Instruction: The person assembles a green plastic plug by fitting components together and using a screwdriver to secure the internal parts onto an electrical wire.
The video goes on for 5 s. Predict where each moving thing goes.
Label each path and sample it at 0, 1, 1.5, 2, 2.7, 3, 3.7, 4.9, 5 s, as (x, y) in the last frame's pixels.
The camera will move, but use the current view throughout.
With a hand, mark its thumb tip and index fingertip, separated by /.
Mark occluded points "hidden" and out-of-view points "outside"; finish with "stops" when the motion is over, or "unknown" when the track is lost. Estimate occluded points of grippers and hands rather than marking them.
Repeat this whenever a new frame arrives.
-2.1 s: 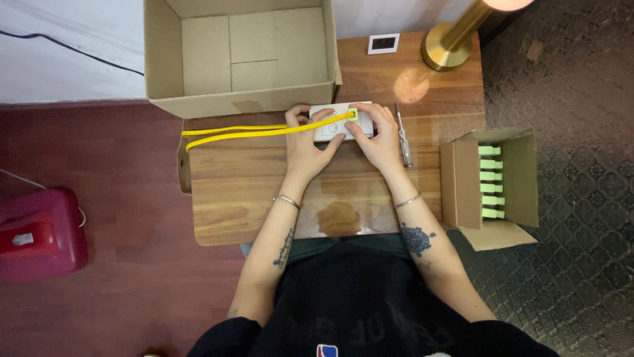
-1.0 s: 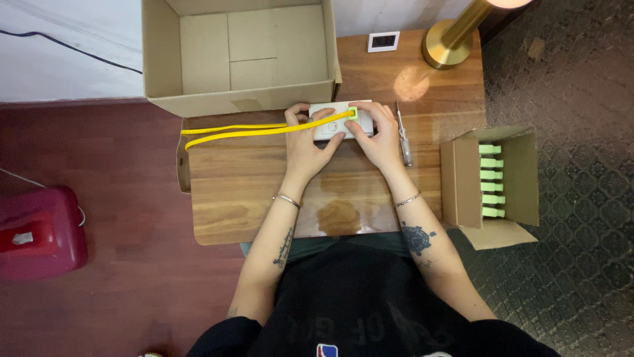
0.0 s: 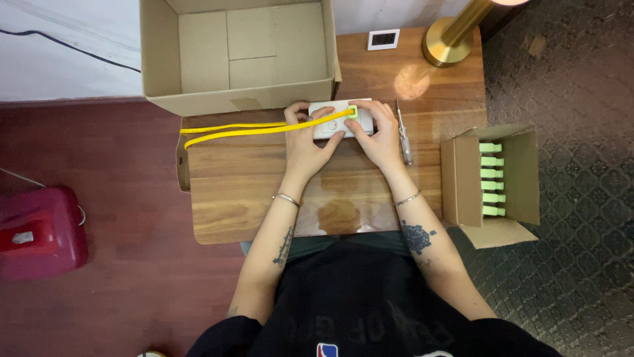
green plug body: (352, 112) (352, 111) (352, 111) (352, 111) (352, 112) (352, 114) (352, 113) (358, 166) (357, 165)
yellow electrical cable: (246, 131) (246, 131) (246, 131) (246, 131) (246, 131) (246, 131) (247, 132) (246, 156) (247, 156)
left hand: (345, 134)/(331, 109) (344, 132)/(334, 111) (337, 125)/(328, 106) (333, 122)/(318, 117) (342, 124)/(329, 108) (346, 131)/(333, 106) (348, 130)/(333, 106) (355, 171)/(356, 160) (356, 170)/(356, 158)
right hand: (344, 119)/(350, 103) (344, 118)/(350, 103) (343, 119)/(349, 102) (344, 118)/(350, 102) (343, 120)/(350, 103) (345, 120)/(350, 102) (345, 121)/(349, 106) (357, 174)/(355, 157) (359, 176)/(357, 156)

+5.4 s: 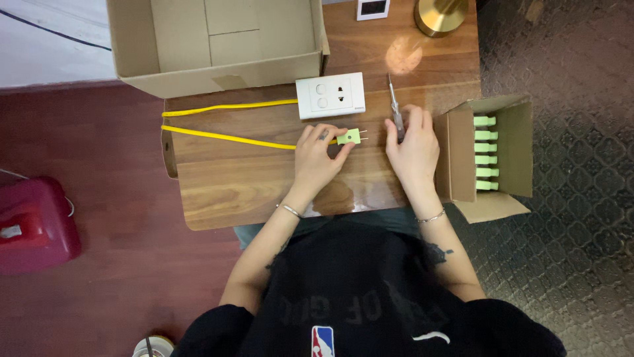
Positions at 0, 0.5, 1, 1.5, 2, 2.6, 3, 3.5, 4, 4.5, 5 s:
clear-handled screwdriver: (396, 110) (393, 110) (389, 120) (367, 126) (359, 124) stops
right hand: (388, 125)/(404, 111) (391, 121)/(405, 121) (376, 118)/(389, 114) (354, 125)/(365, 120) (347, 127)/(352, 121) (348, 140)/(347, 113) (361, 126)/(346, 118) (355, 132)/(344, 127) (345, 139)/(349, 126) (343, 139)/(351, 125) (349, 138)/(346, 112)

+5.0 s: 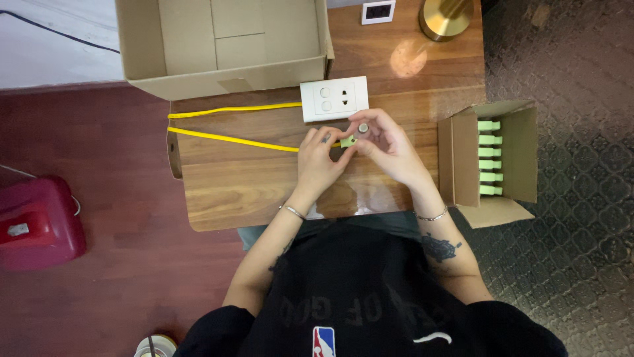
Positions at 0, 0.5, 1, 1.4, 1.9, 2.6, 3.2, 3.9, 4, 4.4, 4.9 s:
green plug cover: (348, 142) (347, 141) (350, 140) (352, 140) (353, 139) (354, 141) (351, 154) (368, 135) stops
clear-handled screwdriver: (361, 131) (360, 132) (362, 130) (378, 128) (403, 110) (397, 110) stops
brass plug prong: hidden hidden hidden hidden (367, 133) (367, 136) hidden hidden hidden hidden (362, 151)
brass plug prong: hidden hidden hidden hidden (368, 141) (368, 143) (366, 157) stops
left hand: (353, 148)/(347, 137) (353, 149)/(349, 137) (354, 149)/(348, 136) (354, 150)/(349, 135) (351, 152)/(348, 135) (351, 152)/(349, 136) (340, 166)/(343, 147) (331, 159)/(333, 157) stops
right hand: (353, 142)/(351, 115) (358, 135)/(349, 126) (356, 136)/(353, 124) (377, 128)/(377, 116) (403, 125)/(406, 123) (381, 144)/(374, 138) (357, 162)/(357, 145) (373, 143)/(374, 128) (376, 141)/(370, 132) (379, 140)/(375, 136) (371, 151)/(370, 148)

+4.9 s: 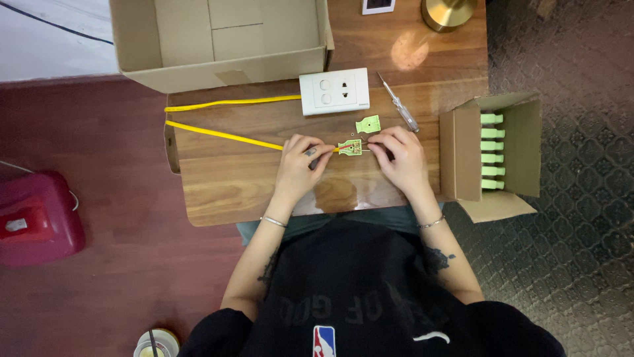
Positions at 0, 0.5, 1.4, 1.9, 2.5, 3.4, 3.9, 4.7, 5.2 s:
left hand: (330, 153)/(333, 151) (330, 153)/(332, 151) (330, 153)/(332, 151) (330, 152)/(332, 150) (327, 153)/(333, 151) (324, 131)/(332, 128) (332, 143)/(337, 138) (350, 156)/(347, 139) (350, 156)/(348, 140)
right hand: (370, 144)/(370, 141) (381, 137)/(379, 138) (367, 153)/(367, 150) (377, 146)/(378, 144) (361, 154)/(361, 140) (359, 156)/(361, 140) (363, 152)/(366, 135) (372, 148)/(375, 146) (365, 150)/(366, 148)

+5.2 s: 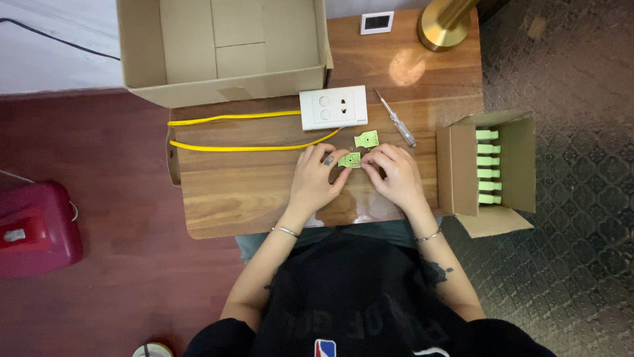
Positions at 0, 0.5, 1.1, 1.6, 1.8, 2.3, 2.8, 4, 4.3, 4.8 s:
green plug cover: (367, 139) (367, 139) (367, 139) (367, 139) (367, 139) (367, 139) (366, 141) (365, 147) (355, 160) (352, 162)
right hand: (364, 165)/(364, 163) (374, 154)/(374, 152) (378, 152)/(376, 151) (367, 157)/(366, 159) (366, 157)/(365, 159) (367, 156)/(365, 157) (374, 149)/(369, 140) (365, 158)/(372, 141) (358, 170)/(360, 153) (356, 173)/(357, 156)

